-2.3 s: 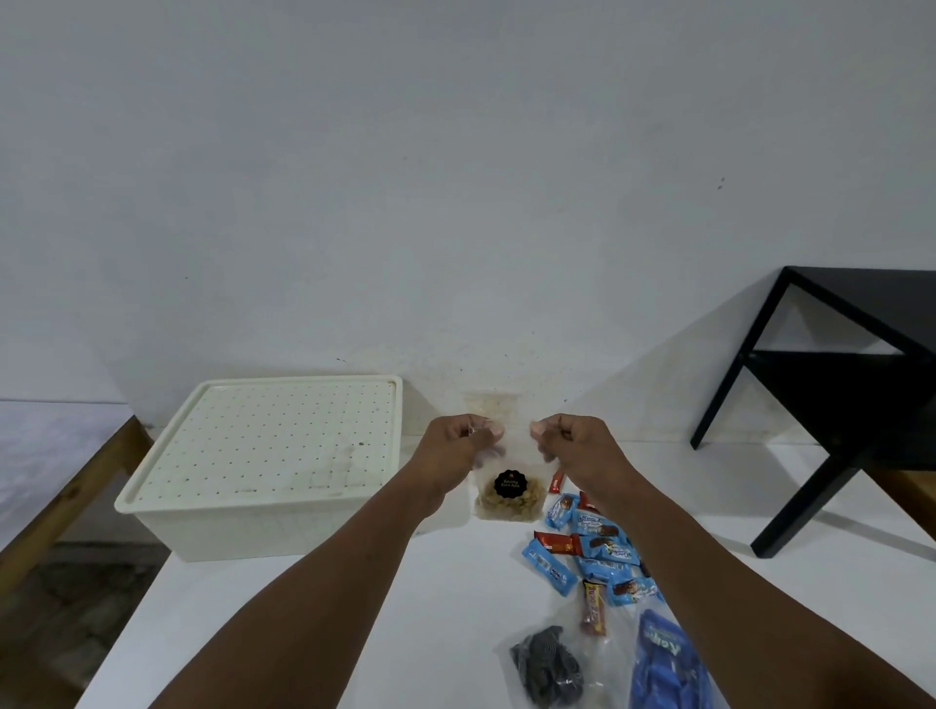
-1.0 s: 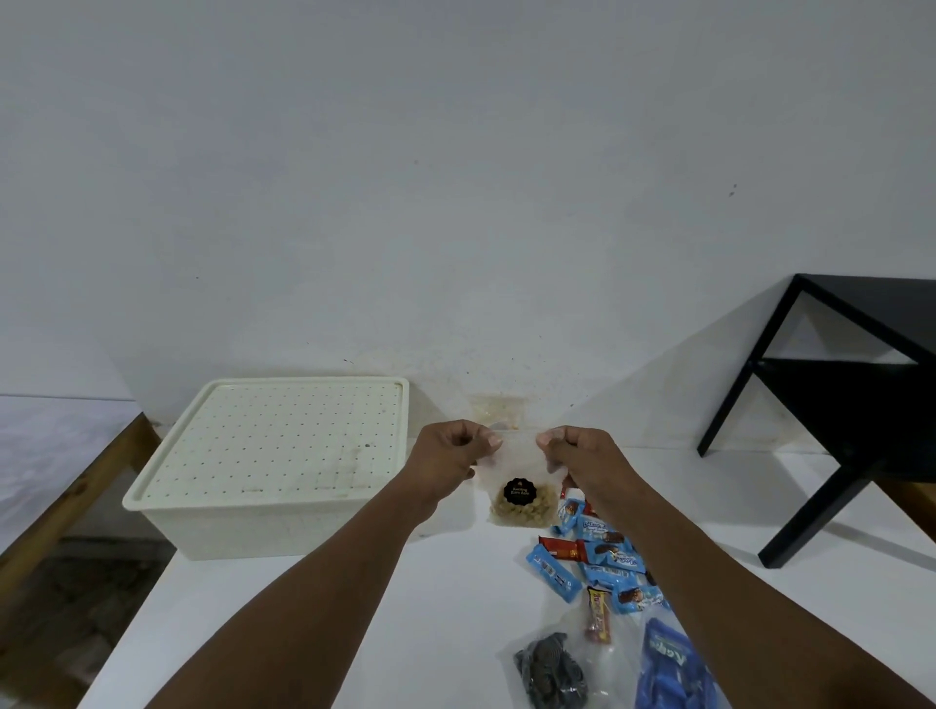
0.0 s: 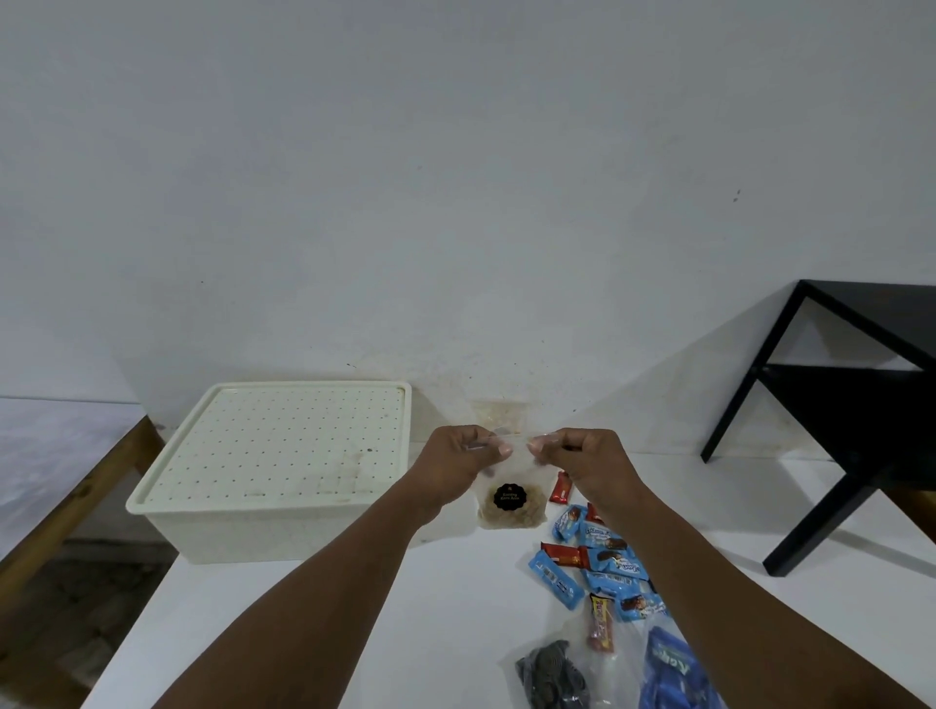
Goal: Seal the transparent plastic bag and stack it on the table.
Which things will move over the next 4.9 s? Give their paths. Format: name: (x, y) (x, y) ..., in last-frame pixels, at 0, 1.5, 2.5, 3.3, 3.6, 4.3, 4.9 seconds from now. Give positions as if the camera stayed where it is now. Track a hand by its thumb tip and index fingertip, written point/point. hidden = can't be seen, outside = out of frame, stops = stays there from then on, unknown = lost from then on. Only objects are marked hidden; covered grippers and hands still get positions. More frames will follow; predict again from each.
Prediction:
clear bag of tan nuts: (512, 491) (526, 507) (525, 495) (517, 503) (521, 504) (544, 448) (552, 433)
left hand: (512, 446)/(506, 452) (520, 478)/(516, 478) (511, 458)/(515, 472) (492, 478)/(495, 498) (499, 498)/(504, 484) (529, 428)/(531, 422) (526, 436)/(528, 423)
right hand: (529, 441)/(530, 446) (538, 448)/(529, 458) (530, 437)/(537, 439) (542, 474)/(547, 460) (533, 467)/(540, 454) (560, 434)/(552, 426) (562, 432)/(557, 427)

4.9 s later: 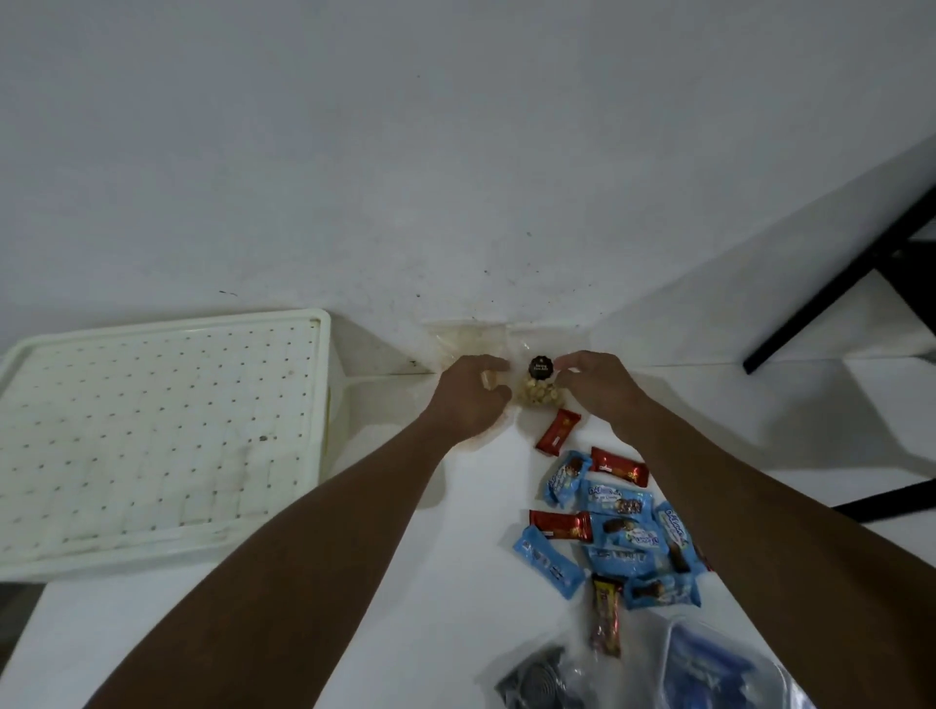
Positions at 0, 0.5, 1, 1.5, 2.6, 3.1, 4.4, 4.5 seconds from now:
clear bag of tan nuts: (543, 373) (569, 491) stops
clear bag of dark snacks: (541, 680) (543, 685) (552, 688) (559, 691) (549, 562) (517, 490) (467, 526) (462, 529)
left hand: (503, 388)/(507, 364) (527, 706)/(506, 642) outside outside/(516, 681) (526, 565)/(493, 593) (512, 465)/(507, 481) (474, 468)/(465, 467) (467, 460)/(459, 455)
right hand: (558, 374)/(551, 361) (588, 673)/(586, 675) outside/(642, 697) outside/(621, 667) (637, 584)/(640, 583) (624, 481)/(616, 481) (525, 471)/(527, 482) (532, 466)/(520, 466)

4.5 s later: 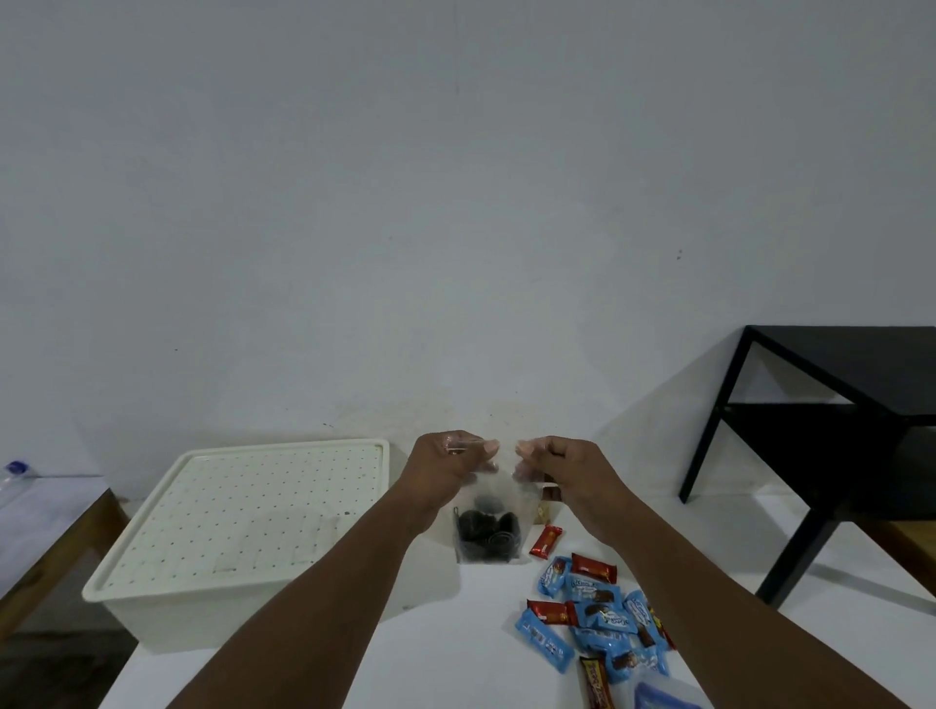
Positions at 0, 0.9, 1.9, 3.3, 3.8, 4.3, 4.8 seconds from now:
clear bag of dark snacks: (488, 520) (498, 507) (521, 539) (510, 541) (523, 505) (522, 511) (514, 518)
left hand: (498, 445)/(493, 452) (472, 437)/(473, 448) (490, 475)/(488, 493) (498, 505)/(506, 496) (500, 485)/(507, 474) (496, 489)/(497, 477) (486, 523)/(480, 509)
right hand: (521, 447)/(517, 459) (515, 436)/(509, 448) (510, 453)/(510, 461) (528, 504)/(521, 499) (536, 486)/(526, 479) (533, 489)/(527, 485) (517, 516)/(511, 515)

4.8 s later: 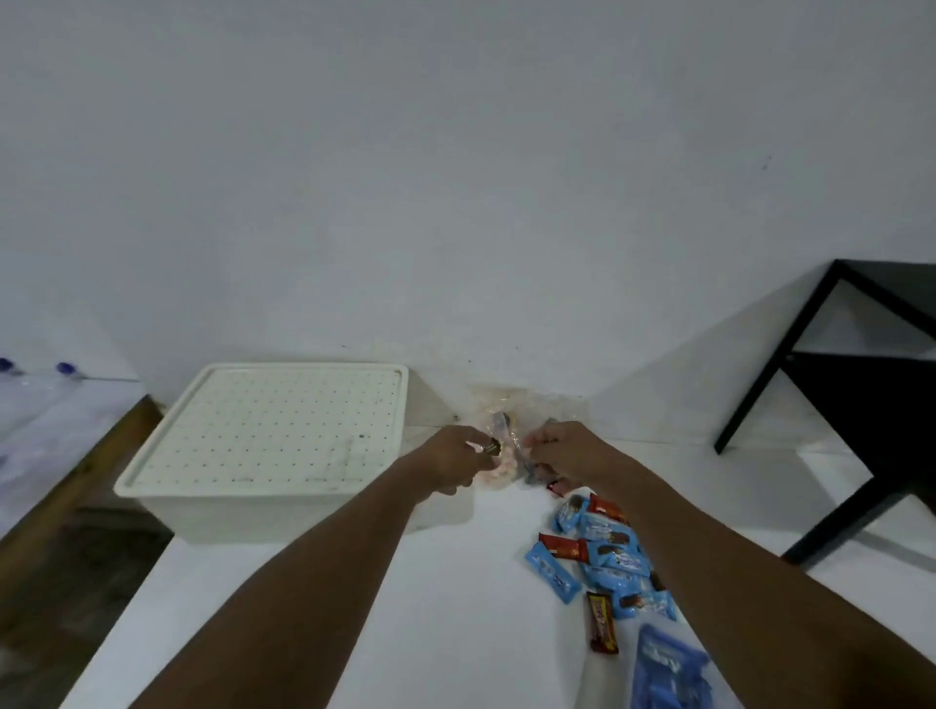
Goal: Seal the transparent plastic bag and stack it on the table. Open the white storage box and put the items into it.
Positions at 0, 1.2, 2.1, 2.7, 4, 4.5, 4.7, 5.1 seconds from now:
white perforated box lid: (278, 427) (307, 435) (300, 400) (283, 594) (347, 634) stops
left hand: (497, 459)/(492, 443) (200, 466)/(185, 438) (143, 470)/(112, 423) outside (390, 627)/(386, 602) (539, 528)/(528, 506) (521, 492)/(512, 472) (490, 464)/(490, 444)
right hand: (531, 454)/(524, 453) (337, 461)/(368, 425) (316, 455)/(353, 404) outside/(343, 633) (495, 639)/(518, 614) (634, 562)/(638, 543) (620, 505)/(617, 487) (554, 450)/(549, 435)

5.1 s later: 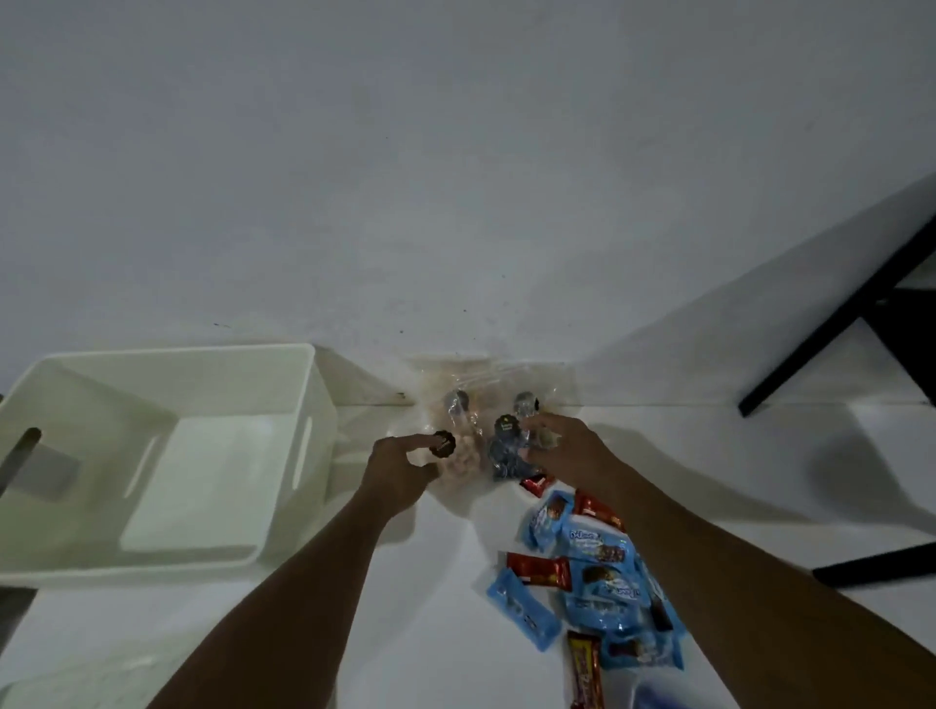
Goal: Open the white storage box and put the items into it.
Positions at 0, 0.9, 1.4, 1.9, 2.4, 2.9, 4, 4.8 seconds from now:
clear bag of tan nuts: (534, 403) (534, 403) (534, 403) (534, 403) (534, 403) (534, 403) (429, 353) (256, 429)
clear bag of dark snacks: (512, 443) (428, 391) (239, 400) (263, 415) (282, 426) (282, 426) (282, 426) hidden
clear bag of pink snacks: (453, 453) (321, 407) (136, 430) (206, 424) (195, 419) (180, 414) (180, 414) hidden
clear bag of orange snacks: (455, 398) (455, 398) (455, 398) (455, 398) (455, 398) (455, 398) (347, 371) (210, 447)
left hand: (440, 474)/(442, 444) (313, 400)/(313, 386) (131, 423)/(128, 411) (213, 423)/(225, 391) (218, 412)/(228, 384) (419, 435)/(421, 408) (341, 375)/(340, 337) (192, 445)/(207, 418)
right hand: (525, 454)/(520, 429) (434, 392)/(430, 374) (224, 400)/(234, 384) (238, 402)/(265, 394) (273, 401)/(297, 383) (504, 434)/(508, 415) (438, 359)/(427, 342) (239, 430)/(236, 432)

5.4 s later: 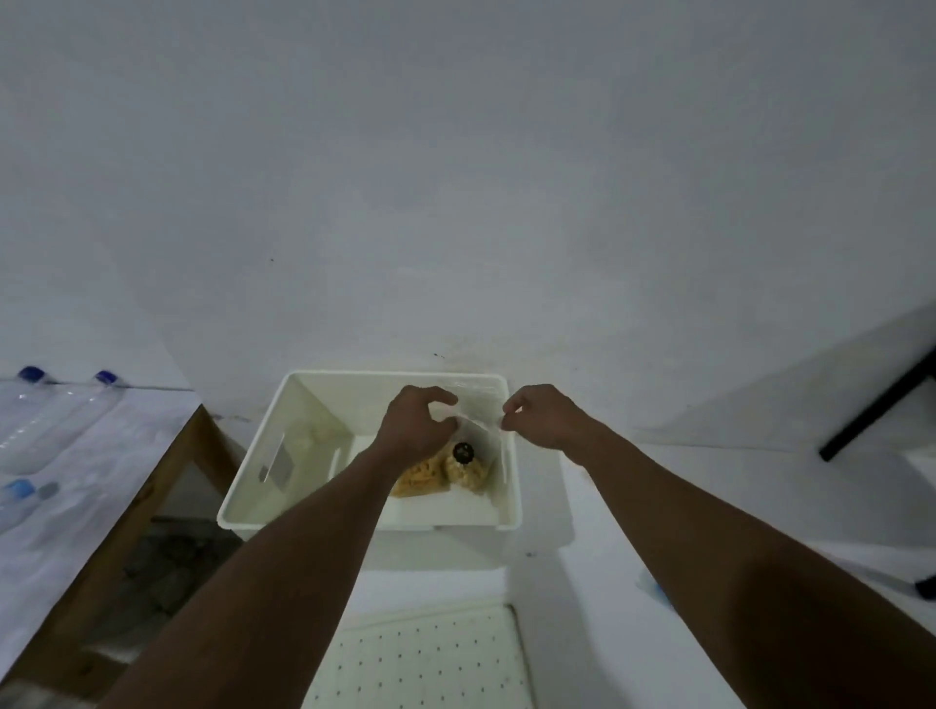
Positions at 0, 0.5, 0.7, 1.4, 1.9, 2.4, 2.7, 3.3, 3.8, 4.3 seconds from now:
clear container of dark blue packets: hidden outside outside outside outside outside (815, 539) (356, 427) (336, 461) (335, 472)
clear container of light blue packets: hidden outside outside outside outside outside (896, 647) (358, 493) (332, 502) (336, 519)
left hand: (460, 420)/(458, 401) (729, 631)/(722, 617) outside outside outside outside (826, 578)/(794, 511) (349, 453)/(336, 406) (335, 479)/(317, 449) (359, 477)/(350, 448)
right hand: (501, 421)/(507, 417) (846, 692)/(836, 688) outside outside outside outside (873, 573)/(877, 554) (378, 442)/(382, 423) (345, 476)/(349, 462) (392, 474)/(387, 465)

